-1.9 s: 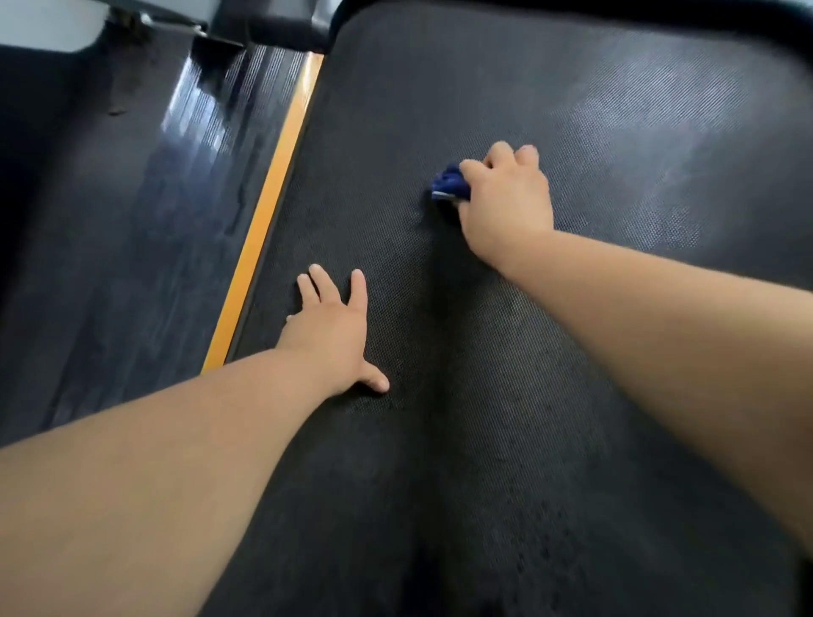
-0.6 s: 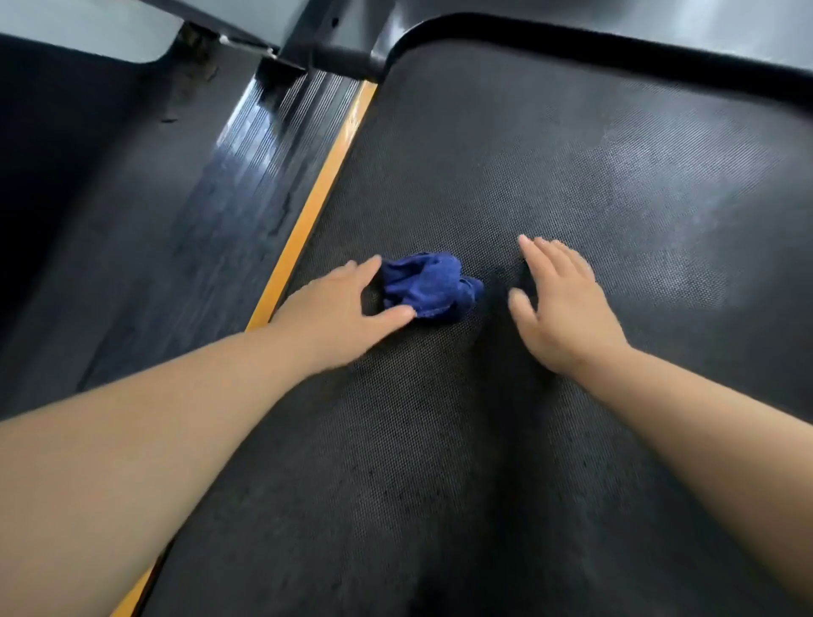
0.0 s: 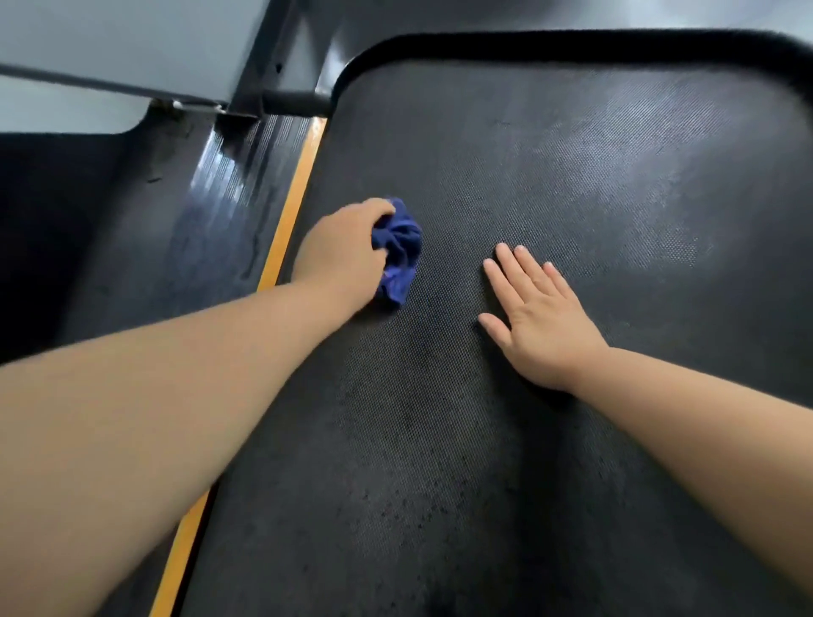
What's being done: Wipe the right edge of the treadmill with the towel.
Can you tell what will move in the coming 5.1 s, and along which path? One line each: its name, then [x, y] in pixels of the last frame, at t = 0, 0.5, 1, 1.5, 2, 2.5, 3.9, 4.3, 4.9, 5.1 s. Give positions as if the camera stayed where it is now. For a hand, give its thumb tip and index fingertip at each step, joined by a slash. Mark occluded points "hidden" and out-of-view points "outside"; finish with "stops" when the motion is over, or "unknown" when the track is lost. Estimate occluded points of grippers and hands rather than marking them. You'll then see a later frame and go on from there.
blue towel: [398, 248] [439, 341] [449, 388] [479, 308] [515, 261] [530, 292] [510, 363] [552, 300] [498, 395] [542, 313]
left hand: [382, 241]/[390, 209] [415, 379]/[434, 355] [426, 413]/[440, 384] [466, 335]/[472, 302] [490, 275]/[510, 240] [500, 315]/[520, 280] [463, 422]/[464, 305] [458, 447]/[467, 319] [458, 448]/[459, 316] [456, 448]/[461, 316]
right hand: [483, 312]/[491, 258] [482, 314]/[493, 260] [482, 313]/[489, 258] [549, 364]/[568, 302] [553, 361]/[567, 299] [557, 368]/[567, 296] [518, 393]/[514, 338] [558, 335]/[559, 306] [529, 429]/[509, 401] [568, 339]/[559, 315]

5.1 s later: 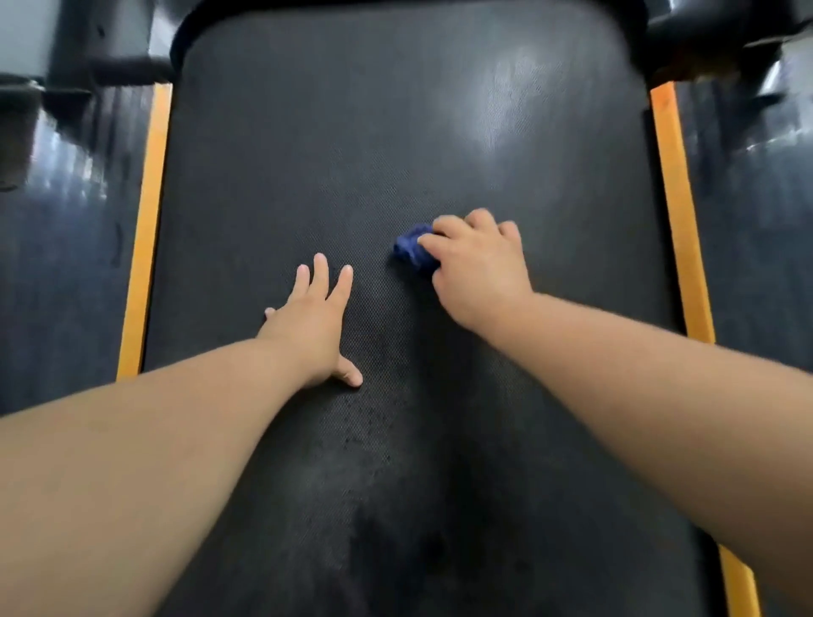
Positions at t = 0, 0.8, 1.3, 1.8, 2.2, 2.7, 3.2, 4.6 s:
blue towel: [417, 247] [459, 236] [456, 228] [470, 236] [474, 276] [492, 266] [514, 307] [554, 316]
left hand: [361, 384]/[345, 264] [407, 374]/[378, 254] [406, 378]/[378, 256] [406, 379]/[380, 255] [440, 354]/[395, 249] [451, 354]/[434, 240] [455, 355]/[434, 239] [475, 353]/[451, 232]
right hand: [442, 265]/[432, 246] [474, 260]/[470, 234] [475, 248]/[464, 218] [490, 253]/[476, 215] [507, 293]/[488, 266] [519, 288]/[508, 263] [540, 341]/[531, 311] [578, 346]/[565, 318]

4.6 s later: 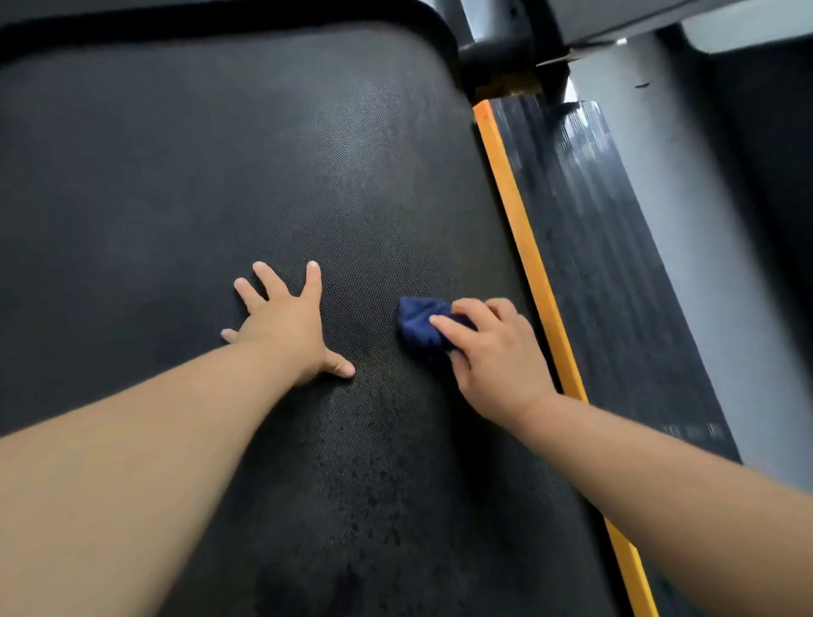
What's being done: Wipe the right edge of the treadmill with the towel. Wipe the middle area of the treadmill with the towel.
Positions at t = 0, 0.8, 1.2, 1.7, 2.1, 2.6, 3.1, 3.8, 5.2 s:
blue towel: [426, 322] [403, 219] [416, 251] [449, 289] [440, 275] [459, 271] [441, 224] [449, 194] [546, 459]
left hand: [360, 373]/[315, 256] [371, 364]/[338, 257] [369, 364]/[339, 255] [374, 364]/[345, 252] [396, 354]/[359, 247] [393, 355]/[358, 247] [395, 352]/[360, 246] [396, 351]/[358, 244] [516, 495]/[550, 489]
right hand: [450, 346]/[436, 321] [422, 235]/[415, 220] [448, 264]/[432, 246] [486, 291]/[470, 277] [478, 292]/[459, 268] [498, 295]/[478, 286] [476, 233]/[451, 211] [486, 211]/[467, 184] [611, 446]/[607, 378]

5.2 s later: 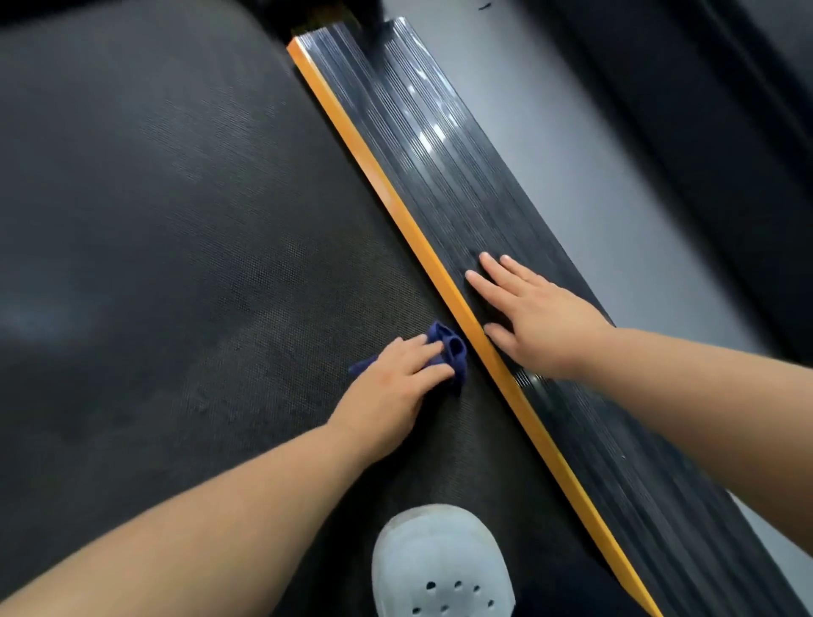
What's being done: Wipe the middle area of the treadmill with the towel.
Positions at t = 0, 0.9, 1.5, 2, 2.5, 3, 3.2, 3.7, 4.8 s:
blue towel: [438, 354] [386, 286] [361, 377] [240, 494] [254, 308] [228, 342] [204, 353] [190, 340] [152, 303]
left hand: [421, 392]/[448, 377] [367, 320]/[393, 306] [339, 425]/[375, 399] [205, 440]/[164, 350] [202, 443]/[159, 351] [112, 500]/[35, 409] [115, 517]/[42, 427] [118, 515]/[66, 420] [103, 538]/[7, 451]
right hand: [483, 321]/[467, 265] [460, 334]/[449, 263] [415, 326]/[390, 266] [300, 490]/[230, 445] [279, 352]/[274, 311] [273, 371]/[253, 347] [244, 368]/[211, 349] [226, 329]/[208, 334] [181, 310]/[173, 299]

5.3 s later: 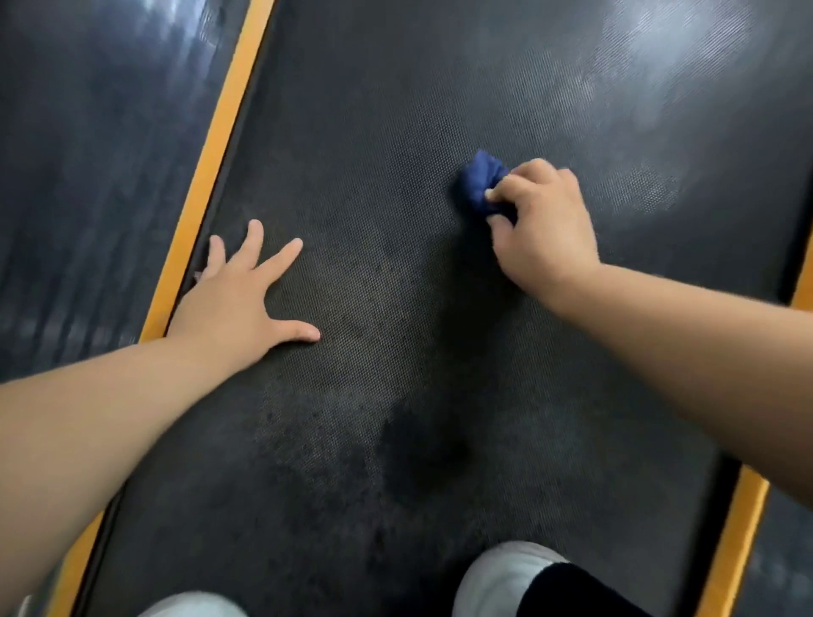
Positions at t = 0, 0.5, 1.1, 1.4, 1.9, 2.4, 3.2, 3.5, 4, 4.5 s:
blue towel: [481, 182] [452, 179] [336, 374] [343, 228] [298, 297] [283, 343] [300, 192] [321, 133] [278, 119] [266, 96]
left hand: [325, 329]/[297, 233] [298, 337]/[283, 241] [289, 376]/[249, 294] [289, 378]/[244, 297] [289, 377]/[247, 292] [285, 376]/[243, 291] [270, 355]/[223, 280] [231, 330]/[154, 248] [141, 339]/[144, 247] [143, 343]/[145, 246]
right hand: [494, 217]/[493, 200] [459, 223]/[459, 202] [371, 396]/[359, 391] [361, 260]/[351, 243] [326, 314]/[313, 300] [321, 368]/[304, 356] [330, 227]/[319, 213] [342, 151]/[331, 136] [299, 143]/[291, 127] [294, 108]/[287, 101]

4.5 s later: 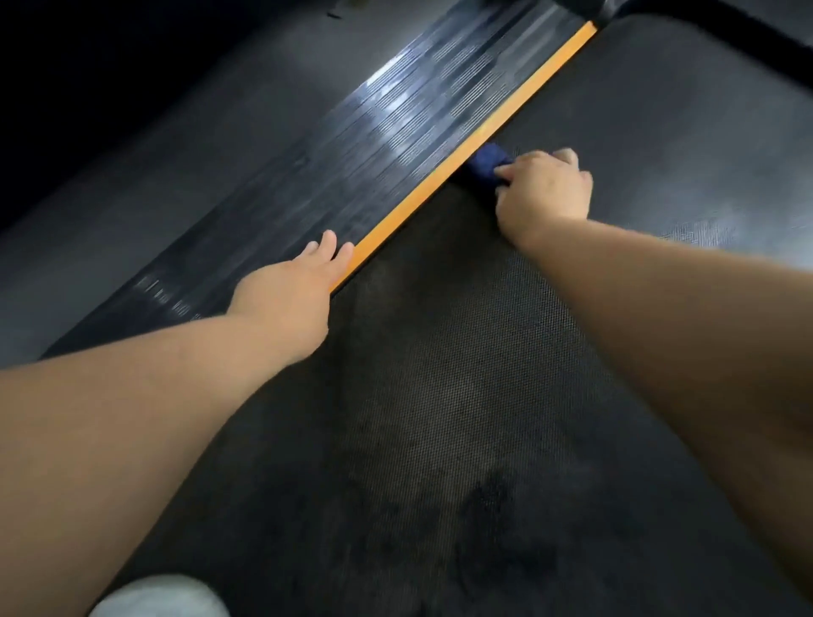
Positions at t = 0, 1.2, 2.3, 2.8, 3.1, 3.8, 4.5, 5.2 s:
blue towel: [489, 163] [416, 254] [378, 290] [368, 311] [381, 361] [434, 379] [469, 455] [455, 503]
left hand: [297, 306]/[344, 231] [299, 302]/[348, 226] [358, 311]/[381, 269] [360, 330]/[367, 268] [381, 376]/[407, 326] [406, 393]/[456, 366] [452, 470]/[496, 426] [415, 483]/[472, 488]
right hand: [509, 180]/[500, 173] [408, 244]/[410, 225] [470, 417]/[505, 307] [472, 422]/[504, 310] [496, 426]/[507, 309] [466, 565]/[581, 528] outside outside/[632, 609]

